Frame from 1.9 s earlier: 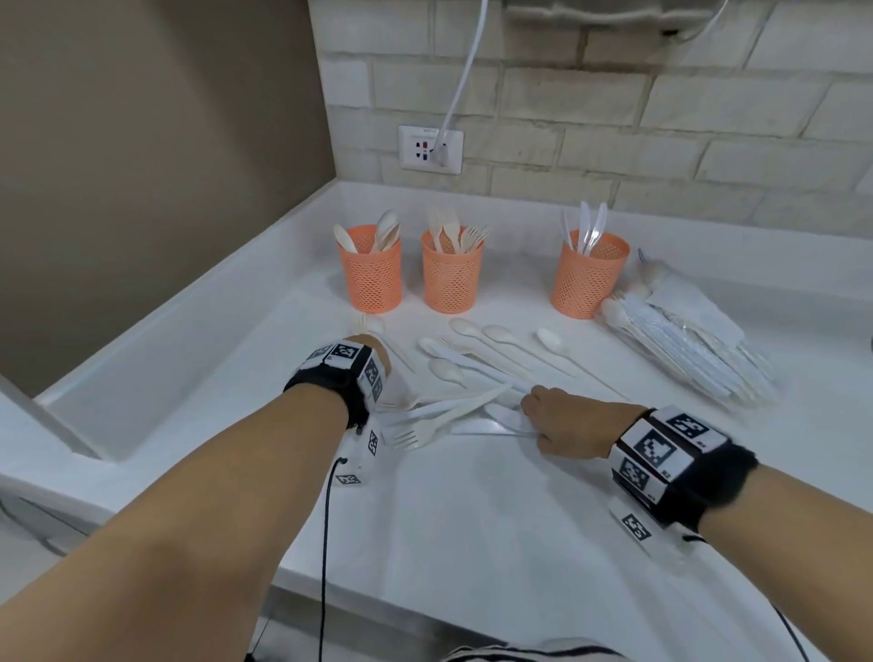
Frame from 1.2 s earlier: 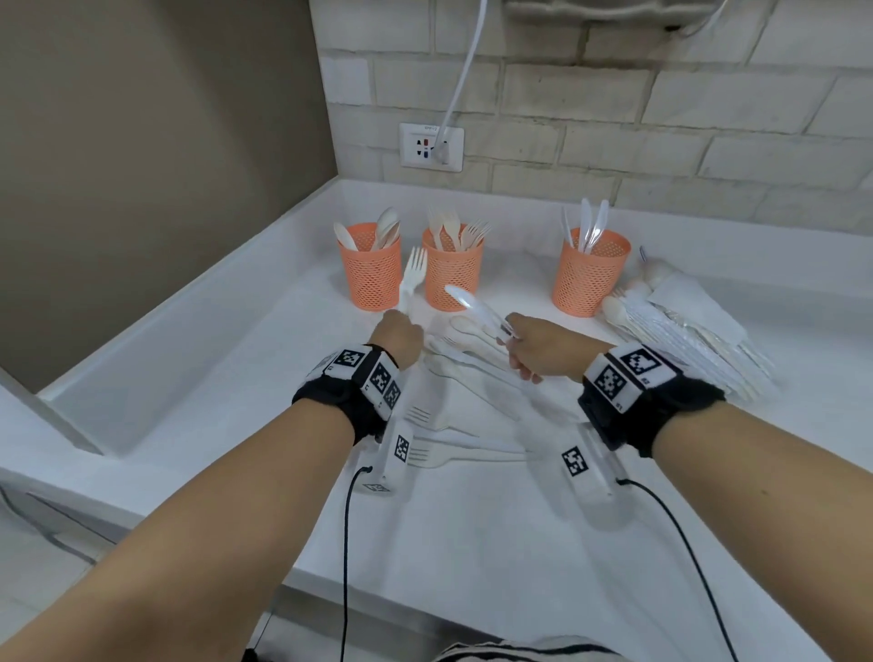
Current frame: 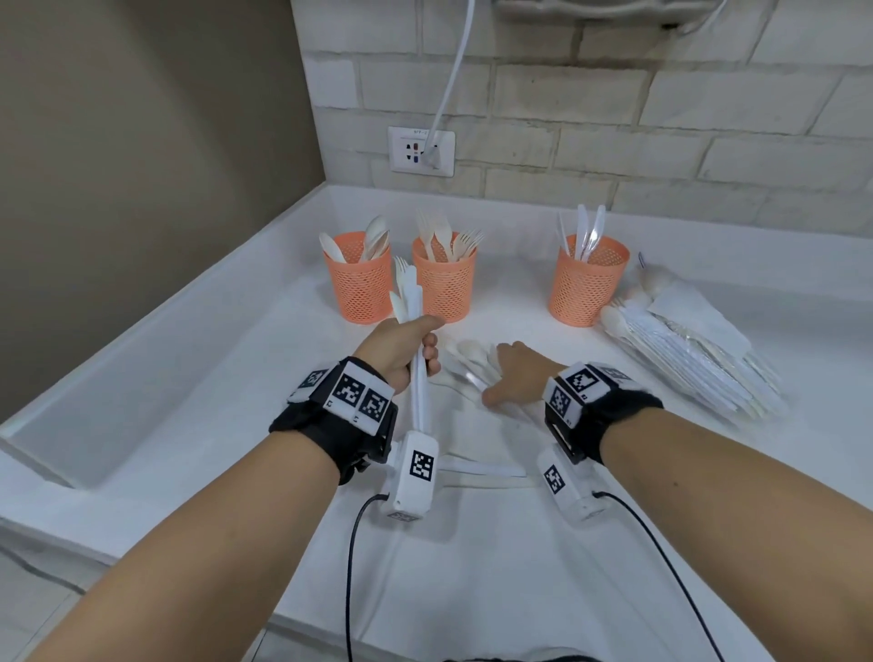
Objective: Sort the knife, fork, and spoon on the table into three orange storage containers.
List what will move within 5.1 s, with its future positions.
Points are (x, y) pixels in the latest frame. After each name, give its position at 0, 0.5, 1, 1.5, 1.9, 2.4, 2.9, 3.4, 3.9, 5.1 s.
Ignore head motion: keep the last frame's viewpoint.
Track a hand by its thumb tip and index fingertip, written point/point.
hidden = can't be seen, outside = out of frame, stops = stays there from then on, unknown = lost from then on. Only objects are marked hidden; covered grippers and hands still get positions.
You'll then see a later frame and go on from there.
bunch of white plastic cutlery: (413, 334) (407, 339) (432, 304) (425, 305) (424, 291) (438, 280) (438, 268) (450, 269) (457, 266) (432, 247)
few white plastic knives: hidden hidden hidden hidden hidden hidden hidden (491, 264) (521, 235) (580, 218)
left hand: (444, 320)/(433, 326) (433, 326)/(421, 334) (460, 282)/(459, 293) (441, 283)/(453, 295) (446, 282)/(455, 288) (459, 268)/(478, 278) (472, 266)/(462, 257) (468, 259)/(477, 253) (479, 253)/(479, 245) (470, 244)/(466, 239)
right hand: (482, 397)/(500, 368) (490, 377)/(496, 374) (453, 315)/(444, 299) (464, 301)/(447, 299) (427, 314)/(432, 291) (464, 289)/(449, 290) (462, 279)/(461, 286) (486, 280)/(469, 285) (511, 244)/(506, 267) (457, 312)/(470, 273)

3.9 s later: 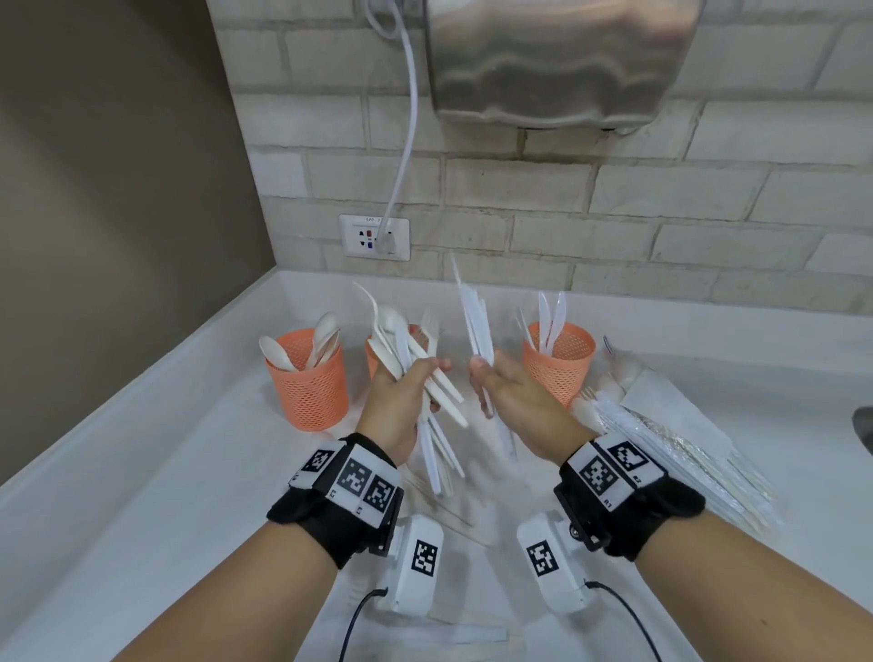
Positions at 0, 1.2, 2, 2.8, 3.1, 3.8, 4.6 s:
bunch of white plastic cutlery: (413, 375) (384, 359) (375, 370) (385, 369) (411, 363) (391, 380) (346, 379)
few white plastic knives: (480, 341) (541, 324) (541, 324) hidden hidden hidden hidden
white plastic knife: hidden hidden (426, 401) (549, 268) (561, 317) hidden hidden
pair of white plastic forks: hidden hidden hidden hidden hidden (444, 330) (413, 299)
left hand: (437, 359)/(437, 346) (426, 350)/(421, 346) (396, 339)/(380, 330) (410, 347)/(426, 349) (444, 359)/(439, 365) (425, 383)/(429, 364) (359, 349)/(372, 359)
right hand: (471, 352)/(467, 376) (415, 431)/(428, 383) (435, 410)/(433, 427) (552, 295)/(540, 289) (549, 319)/(565, 292) (447, 302)/(441, 313) (383, 303)/(385, 311)

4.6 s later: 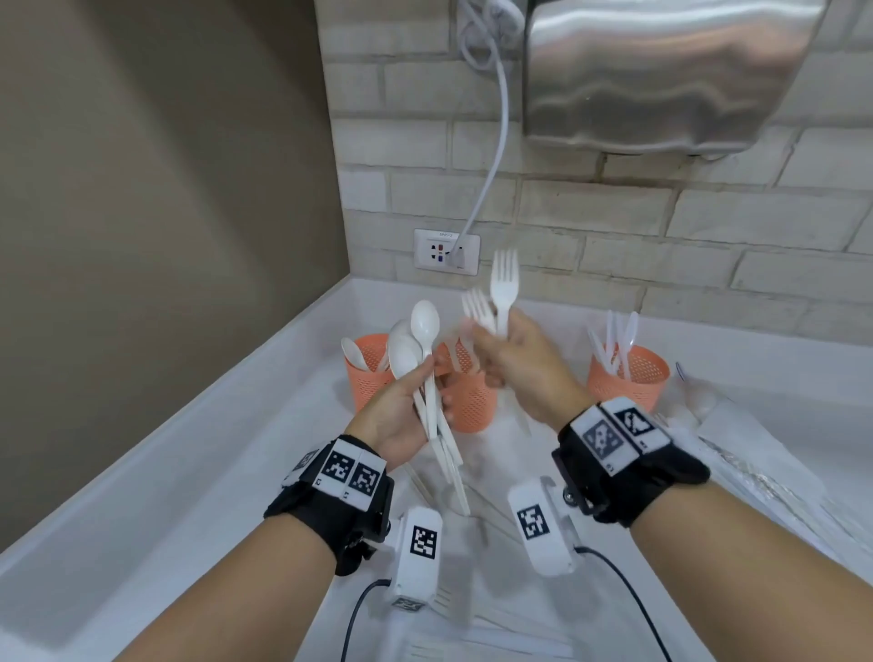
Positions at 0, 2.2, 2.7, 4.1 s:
small bunch of white forks and spoons: hidden (510, 636) (466, 644) (405, 450)
left hand: (439, 355)/(455, 365) (487, 606)/(503, 556) (427, 587)/(453, 576) (420, 406)/(441, 427)
right hand: (468, 313)/(470, 321) (581, 608)/(602, 620) (485, 518)/(500, 519) (435, 452)/(425, 464)

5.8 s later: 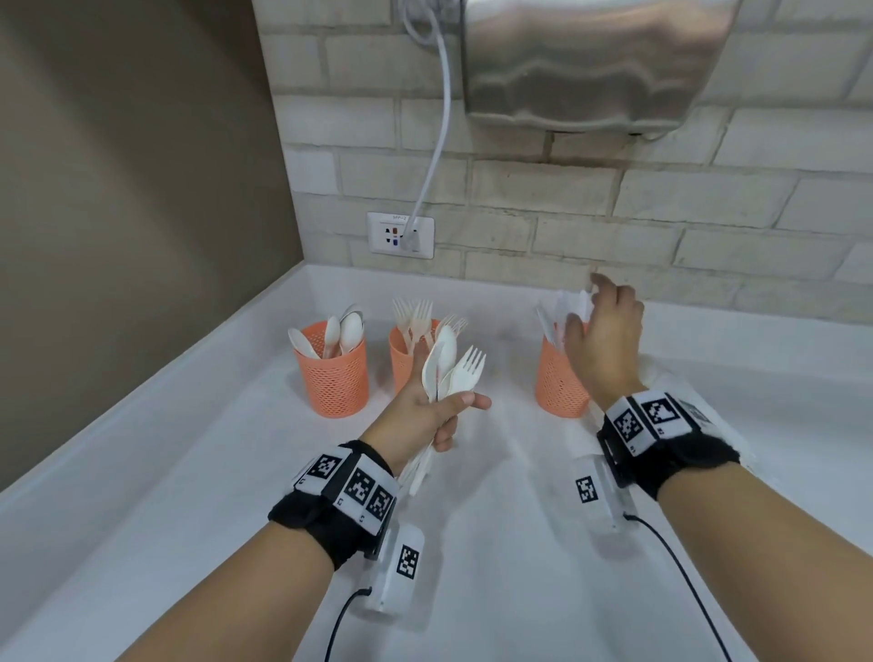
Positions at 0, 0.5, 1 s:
small bunch of white forks and spoons: (441, 389) (424, 400) (421, 383)
white plastic fork: (461, 378) (478, 342) (430, 358)
left hand: (473, 394)/(454, 363) (465, 393)/(463, 378) (446, 408)/(446, 369)
right hand: (574, 318)/(589, 283) (491, 318)/(482, 324) (414, 372)/(420, 372)

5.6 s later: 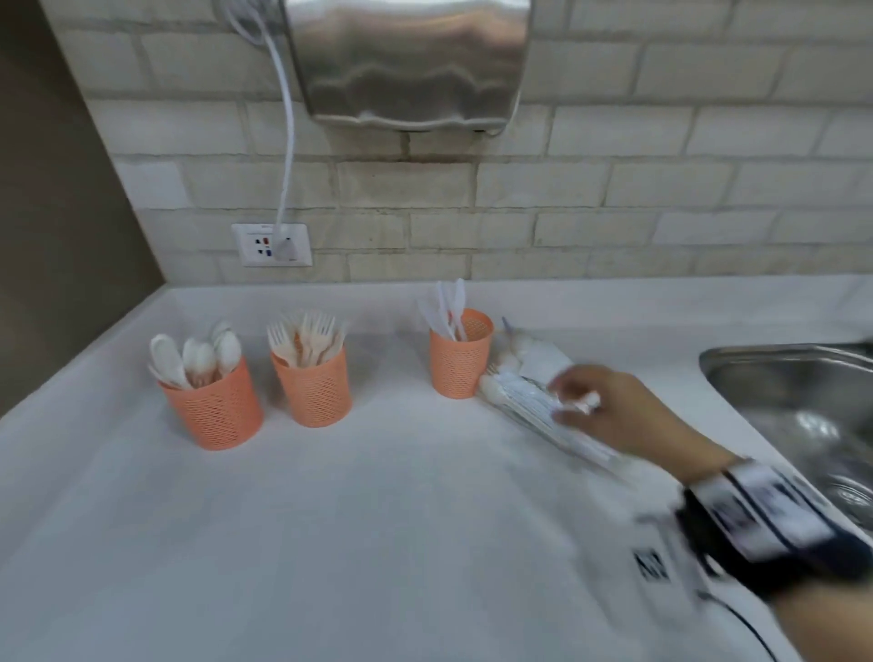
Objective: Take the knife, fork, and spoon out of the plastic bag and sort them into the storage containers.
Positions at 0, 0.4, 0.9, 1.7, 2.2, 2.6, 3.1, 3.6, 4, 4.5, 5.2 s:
clear plastic zip bag: (543, 400) hidden hidden (291, 541) (314, 525) (313, 496) (281, 515) (306, 511) (305, 503) (303, 524) (293, 572)
thick bundle of white plastic cutlery: (543, 403) hidden hidden (306, 544) (328, 525) (315, 510) (312, 504) (310, 499) (310, 489) (298, 495) (311, 448)

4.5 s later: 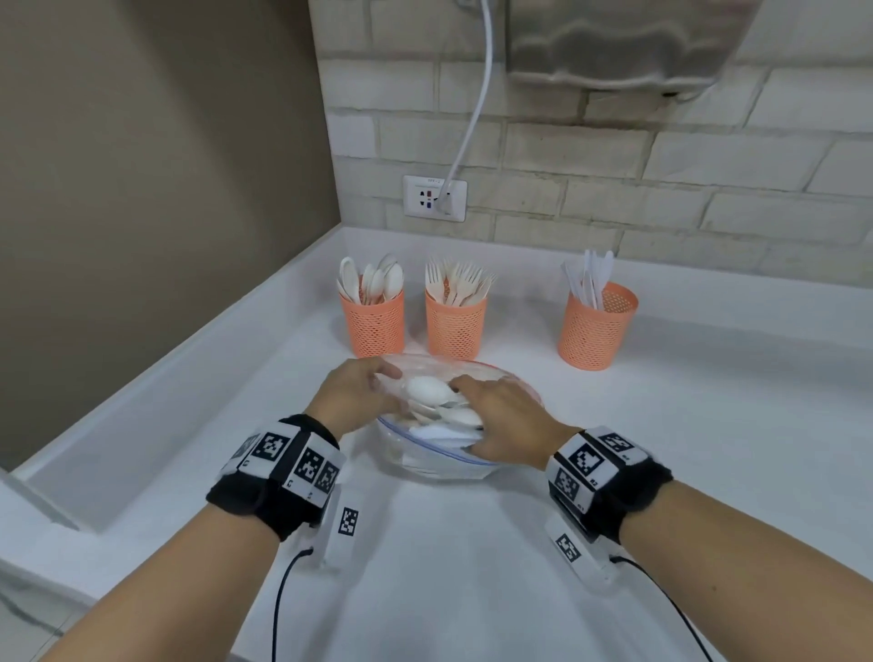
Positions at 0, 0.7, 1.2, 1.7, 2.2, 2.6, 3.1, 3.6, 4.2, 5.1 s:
clear plastic zip bag: (443, 426) (438, 455) (491, 441) (385, 404) (357, 396) stops
thick bundle of white plastic cutlery: (436, 407) (458, 367) (545, 308) (537, 361) (499, 376) (477, 355) (473, 338) (467, 332) (465, 328) (479, 311)
bunch of white plastic knives: hidden hidden hidden hidden hidden hidden hidden (507, 321) (512, 316) (597, 278)
left hand: (409, 400)/(403, 373) (449, 382)/(443, 365) (478, 454)/(491, 420) (462, 383)/(467, 352) (524, 369)/(544, 369) (508, 348)/(517, 343) (504, 322)/(515, 311) (506, 331)/(505, 314) (501, 325)/(513, 320) (506, 309)/(520, 312)
right hand: (455, 436)/(447, 385) (447, 404)/(461, 372) (514, 296)/(522, 280) (509, 351)/(505, 335) (491, 332)/(480, 372) (490, 363)/(500, 340) (494, 342)/(490, 339) (513, 334)/(496, 336) (501, 346)/(498, 333) (586, 268)/(596, 269)

